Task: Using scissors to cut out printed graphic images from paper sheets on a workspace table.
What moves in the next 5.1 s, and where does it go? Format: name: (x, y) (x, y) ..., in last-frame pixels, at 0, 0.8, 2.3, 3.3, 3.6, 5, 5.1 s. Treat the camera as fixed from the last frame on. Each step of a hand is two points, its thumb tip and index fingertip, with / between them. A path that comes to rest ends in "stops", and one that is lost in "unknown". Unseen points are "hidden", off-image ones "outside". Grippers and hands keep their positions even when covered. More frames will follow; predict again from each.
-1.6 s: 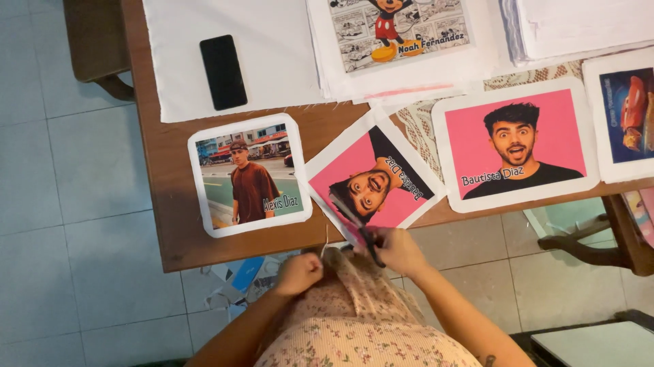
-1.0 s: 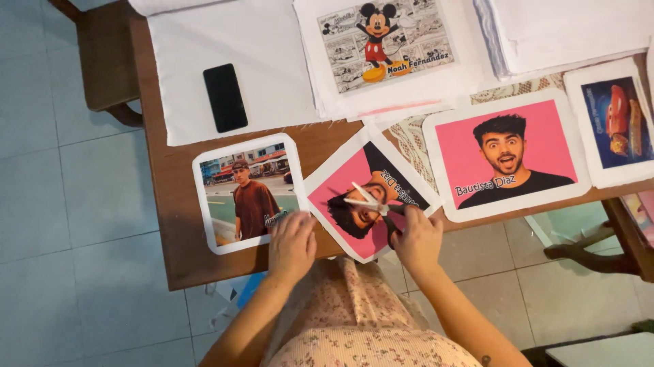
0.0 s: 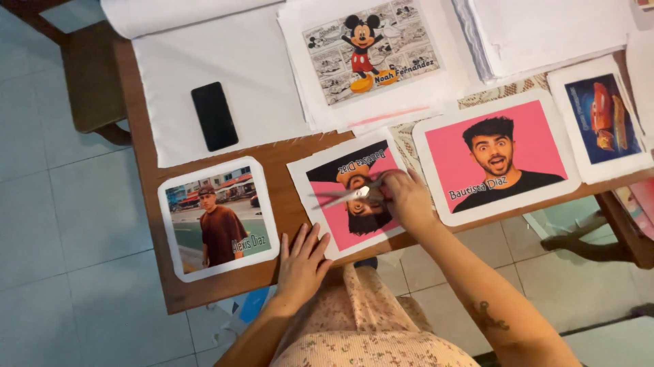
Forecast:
black-handled scissors: (363, 192) (395, 288) (352, 286) (351, 280) (351, 279) (348, 270) (348, 269)
small pink portrait print: (354, 194) (362, 192) (362, 193) (364, 193) stops
left hand: (331, 259)/(330, 234) (325, 237)/(319, 230) (337, 258)/(334, 258) (339, 261)/(336, 260) (339, 260)/(337, 261) (340, 269)/(340, 268) (340, 269)/(340, 268)
right hand: (395, 193)/(386, 186) (396, 313)/(410, 329) (344, 307)/(359, 319) (342, 303)/(360, 315) (341, 304)/(359, 316) (336, 291)/(358, 302) (337, 291)/(357, 302)

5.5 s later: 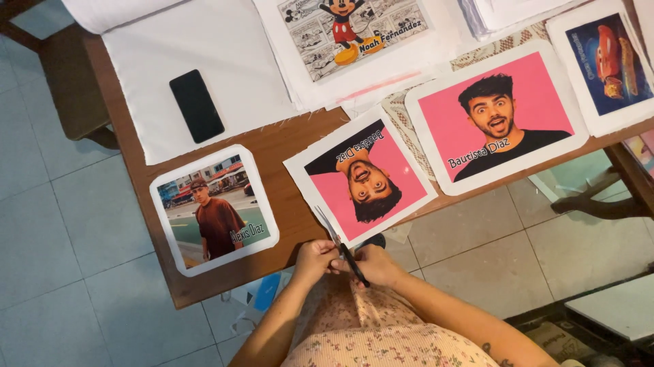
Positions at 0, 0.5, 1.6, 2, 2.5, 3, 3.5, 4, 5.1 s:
black-handled scissors: (341, 246) (337, 242) (330, 235) (328, 232) (322, 226) (316, 221) (312, 216) (307, 210) (295, 196)
left hand: (341, 253)/(340, 249) (339, 254)/(341, 253) (337, 266)/(341, 265) (337, 266)/(339, 268) (337, 261)/(336, 274) (345, 260)/(341, 268) (340, 255)/(331, 268) stops
right hand: (341, 269)/(353, 280) (342, 267)/(348, 280) (336, 261)/(341, 273) (332, 259)/(338, 271) (327, 254)/(332, 264) (306, 241)/(327, 257) (304, 236)/(334, 237) (300, 231)/(328, 235) (287, 215)/(319, 223)

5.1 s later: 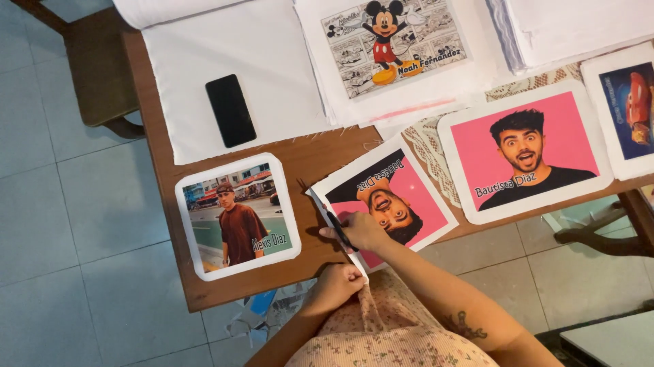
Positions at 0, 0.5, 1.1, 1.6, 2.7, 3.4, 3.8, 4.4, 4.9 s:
black-handled scissors: (327, 212) (323, 206) (368, 201) (376, 193) (391, 288) (380, 286) stops
left hand: (363, 279)/(351, 288) (355, 286)/(354, 290) (266, 326)/(266, 338) (330, 247)/(320, 233) (350, 247)/(344, 241) (362, 257)/(361, 259) (361, 257)/(361, 260) stops
right hand: (318, 230)/(349, 241) (314, 226)/(343, 241) (377, 204)/(393, 188) (407, 192)/(401, 185) (387, 310)/(403, 319) (372, 305)/(392, 323) (372, 305)/(400, 319) (371, 304)/(403, 316) (371, 302)/(398, 321)

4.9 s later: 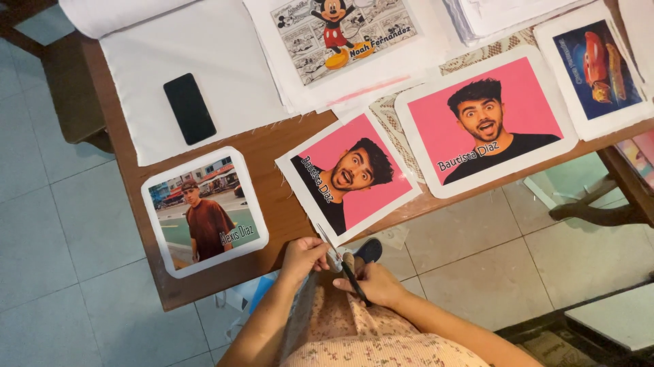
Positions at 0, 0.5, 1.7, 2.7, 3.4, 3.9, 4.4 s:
black-handled scissors: (342, 262) (337, 256) (329, 248) (319, 238) (314, 230) (308, 224) (303, 219)
left hand: (328, 245)/(329, 249) (330, 250)/(331, 255) (329, 256)/(331, 254) (329, 261)/(330, 261) (326, 265)/(328, 266) (327, 263)/(327, 273) (333, 258)/(329, 271)
right hand: (332, 281)/(360, 299) (329, 277)/(351, 284) (325, 272)/(347, 280) (324, 262)/(335, 272) (318, 259)/(326, 264) (313, 249)/(320, 255) (309, 243)/(320, 253)

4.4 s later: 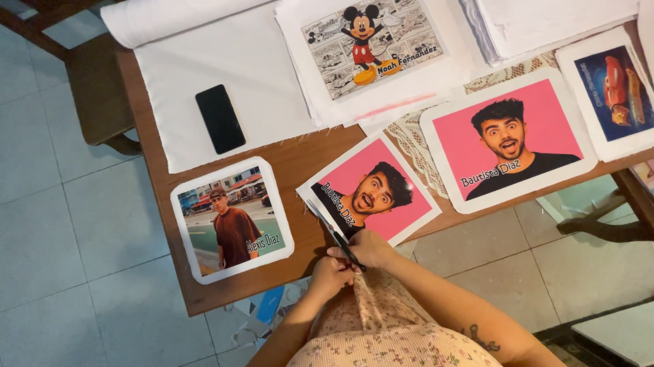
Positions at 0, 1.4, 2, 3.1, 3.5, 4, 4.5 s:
black-handled scissors: (332, 229) (319, 217) (314, 210) (421, 194) (454, 224) (458, 229) (451, 254)
small pink portrait print: (369, 197) (366, 197) (363, 197) (361, 199) (364, 200) (376, 206) (396, 282)
left hand: (358, 268)/(354, 281) (355, 270)/(354, 275) (354, 270)/(354, 274) (281, 312)/(286, 315) (351, 256)/(372, 251) (369, 223)/(370, 214) (407, 267)/(413, 259)
right hand: (338, 254)/(348, 263) (309, 234)/(344, 239) (305, 229)/(338, 241) (404, 210)/(413, 230) (436, 239)/(441, 254) (438, 260)/(448, 261) (457, 317)/(490, 278)

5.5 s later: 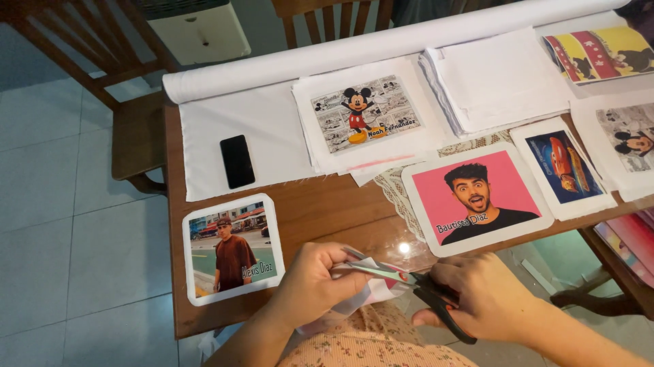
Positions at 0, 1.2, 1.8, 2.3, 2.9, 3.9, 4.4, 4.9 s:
black-handled scissors: (407, 278) (414, 291) (406, 297) (412, 278) (506, 233) (419, 286) (418, 287) (423, 291)
small pink portrait print: (360, 288) (368, 314) (372, 319) (373, 318) (396, 278) (361, 310) (366, 315) (368, 315)
left hand: (368, 276)/(373, 273) (371, 295)/(368, 292) (378, 306)/(373, 299) (381, 301)/(381, 303) (334, 280)/(334, 278) (389, 291)/(395, 287) (394, 303)/(401, 285) (392, 305)/(390, 298)
right hand: (416, 322)/(453, 300) (430, 330)/(467, 305) (424, 335)/(460, 309) (416, 329)/(445, 313) (470, 271)/(478, 262) (426, 331)/(462, 306) (426, 325)/(464, 303) (434, 328)/(480, 308)

